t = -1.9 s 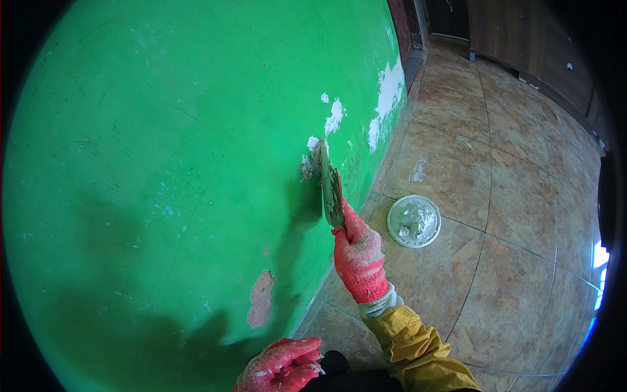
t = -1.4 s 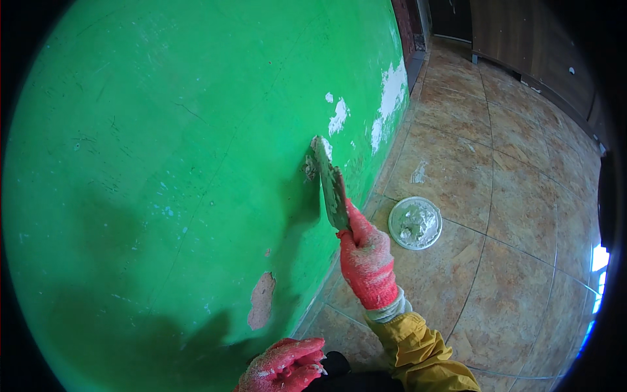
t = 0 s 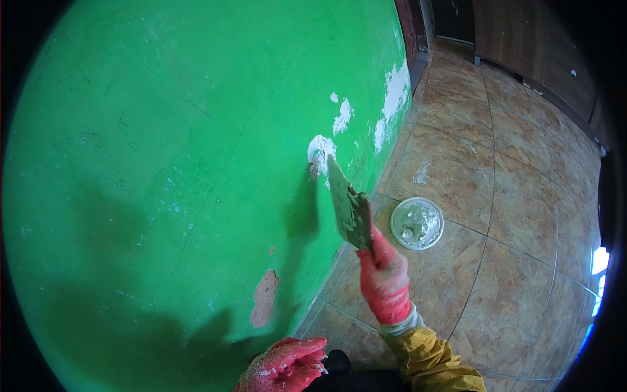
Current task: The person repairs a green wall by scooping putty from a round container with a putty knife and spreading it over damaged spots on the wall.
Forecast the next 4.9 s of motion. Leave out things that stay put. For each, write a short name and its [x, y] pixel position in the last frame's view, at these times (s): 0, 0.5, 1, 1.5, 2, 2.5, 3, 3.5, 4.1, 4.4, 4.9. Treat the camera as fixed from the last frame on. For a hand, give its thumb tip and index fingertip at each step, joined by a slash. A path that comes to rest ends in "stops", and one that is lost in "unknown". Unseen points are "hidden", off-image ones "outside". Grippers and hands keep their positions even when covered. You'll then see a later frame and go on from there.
red wide-blade putty knife: [351, 209] [347, 191] [350, 189] [368, 192] [322, 188] [377, 242] [442, 239] [421, 236] [442, 237] [444, 240] [381, 215]
left hand: [318, 367]/[320, 342] [321, 366]/[323, 342] [330, 354]/[331, 330] [325, 356]/[327, 333] [312, 367]/[314, 341] [325, 353]/[326, 328] [338, 340]/[340, 317] [339, 334]/[341, 314] [343, 333]/[345, 311] [347, 332]/[350, 310] [334, 348]/[338, 326]
right hand: [367, 252]/[369, 222] [372, 201]/[366, 188] [372, 196]/[366, 183] [382, 230]/[386, 208] [319, 243]/[324, 209] [397, 280]/[397, 259] [467, 252]/[458, 239] [442, 251]/[439, 244] [462, 234]/[457, 229] [468, 241]/[461, 233] [400, 247]/[401, 226]

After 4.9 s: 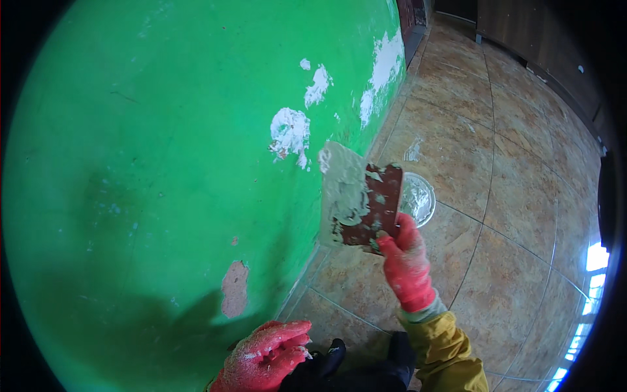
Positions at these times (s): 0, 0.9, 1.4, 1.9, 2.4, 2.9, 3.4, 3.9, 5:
red wide-blade putty knife: [360, 199] [301, 174] [284, 187] [323, 202] [309, 160] [299, 181] [303, 178] [332, 180] [310, 172]
left hand: [300, 351]/[304, 327] [275, 386]/[277, 361] [275, 388]/[276, 363] [277, 386]/[280, 362] [279, 388]/[280, 364] [282, 383]/[285, 358] [290, 376]/[293, 351] [284, 374]/[288, 352] [282, 380]/[283, 355]
right hand: [381, 236]/[383, 213] [303, 228]/[310, 187] [276, 248]/[281, 213] [331, 248]/[339, 211] [325, 219]/[323, 182] [316, 238]/[305, 205] [312, 241]/[309, 210] [338, 225]/[346, 193] [326, 228]/[325, 191]

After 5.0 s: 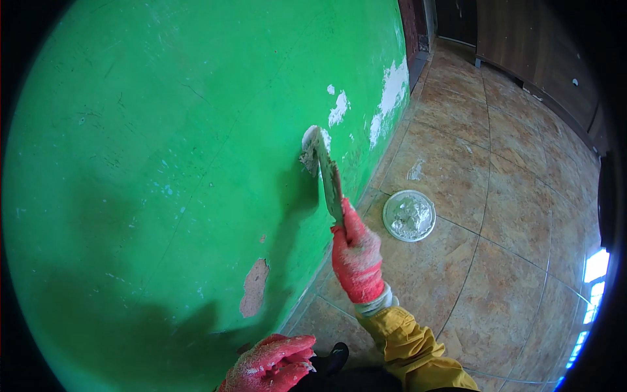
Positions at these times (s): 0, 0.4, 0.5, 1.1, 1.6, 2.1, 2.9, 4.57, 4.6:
red wide-blade putty knife: [330, 182] [308, 188] [308, 192] [323, 210] [324, 200] [326, 209] [334, 179] [340, 177] [342, 177]
left hand: [306, 368]/[308, 342] [306, 371]/[309, 346] [306, 371]/[309, 346] [311, 362]/[314, 337] [309, 366]/[311, 341] [305, 368]/[309, 342] [312, 360]/[314, 333] [318, 346]/[324, 324] [319, 346]/[324, 324]
right hand: [342, 232]/[343, 199] [306, 247]/[308, 216] [307, 249]/[306, 219] [342, 264]/[336, 235] [339, 257]/[338, 227] [344, 264]/[343, 238] [360, 181]/[353, 171] [369, 186]/[367, 173] [371, 185]/[368, 173]

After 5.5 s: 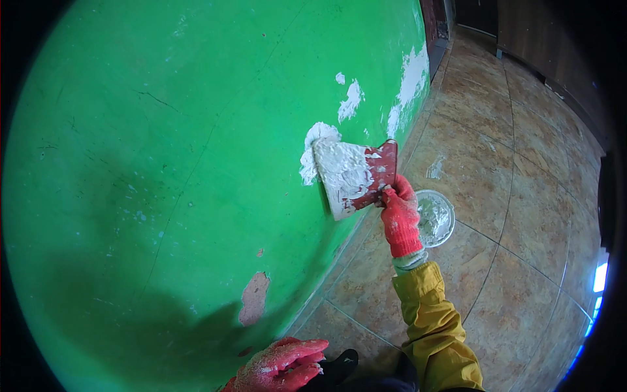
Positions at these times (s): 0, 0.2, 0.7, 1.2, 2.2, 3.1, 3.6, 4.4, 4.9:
red wide-blade putty knife: [356, 175] [361, 166] [378, 178] [362, 177] [354, 186] [358, 182] [337, 200] [342, 188] [361, 183]
left hand: [316, 369]/[322, 347] [317, 370]/[323, 348] [316, 371]/[323, 348] [316, 374]/[324, 350] [315, 374]/[323, 353] [341, 375]/[344, 352] [309, 303]/[296, 272] [316, 314]/[306, 285] [315, 320]/[307, 290]
right hand: [385, 187]/[381, 174] [386, 181]/[383, 169] [401, 208]/[403, 193] [380, 220]/[383, 204] [385, 221]/[385, 203] [371, 228]/[374, 212] [344, 260]/[345, 233] [353, 239]/[357, 210] [378, 219]/[380, 198]

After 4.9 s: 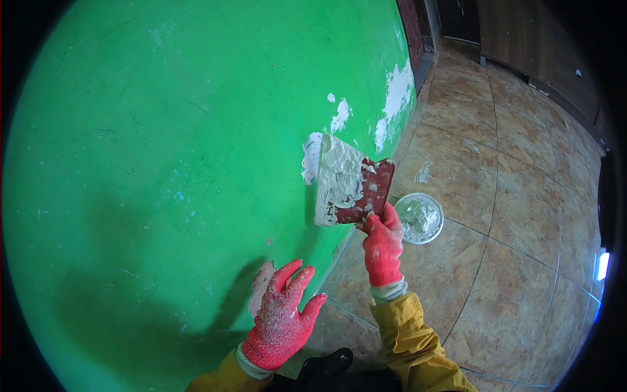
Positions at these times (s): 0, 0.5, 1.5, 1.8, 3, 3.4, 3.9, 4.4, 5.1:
red wide-blade putty knife: [353, 184] [334, 187] [345, 180] [359, 187] [353, 202] [335, 184] [331, 213] [368, 242] [359, 273]
left hand: [319, 301]/[311, 272] [325, 300]/[317, 273] [320, 303]/[314, 275] [320, 304]/[312, 276] [314, 312]/[305, 284] [310, 313]/[302, 287] [313, 317]/[304, 291] [362, 340]/[361, 328] [336, 302]/[347, 292]
right hand: [370, 214]/[371, 197] [349, 204]/[344, 193] [369, 218]/[368, 199] [376, 220]/[378, 205] [366, 236]/[369, 221] [343, 238]/[343, 214] [348, 266]/[348, 244] [397, 278]/[393, 262] [372, 303]/[366, 289]

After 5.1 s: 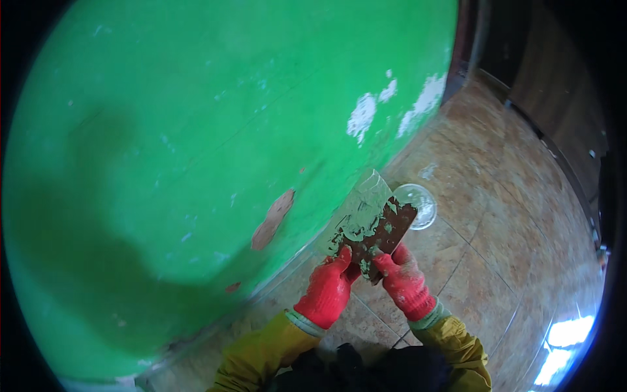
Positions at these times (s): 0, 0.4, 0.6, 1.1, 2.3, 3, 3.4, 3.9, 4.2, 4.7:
red wide-blade putty knife: [370, 225] [320, 216] [319, 211] [300, 204] [299, 212] [305, 246] [274, 219] [274, 267] [303, 249] [427, 217]
left hand: [343, 248]/[352, 243] [299, 296]/[301, 306] [283, 285]/[280, 277] [262, 284]/[260, 270] [253, 288]/[254, 276] [251, 300]/[259, 294] [213, 314]/[221, 309] [217, 325]/[223, 316] [223, 326]/[230, 318] [325, 309]/[331, 305]
right hand: [376, 256]/[372, 243] [321, 249]/[327, 228] [314, 238]/[326, 218] [286, 230]/[306, 210] [294, 248]/[307, 227] [302, 265]/[313, 247] [249, 260]/[267, 234] [273, 297]/[286, 277] [311, 270]/[311, 255] [457, 225]/[449, 217]

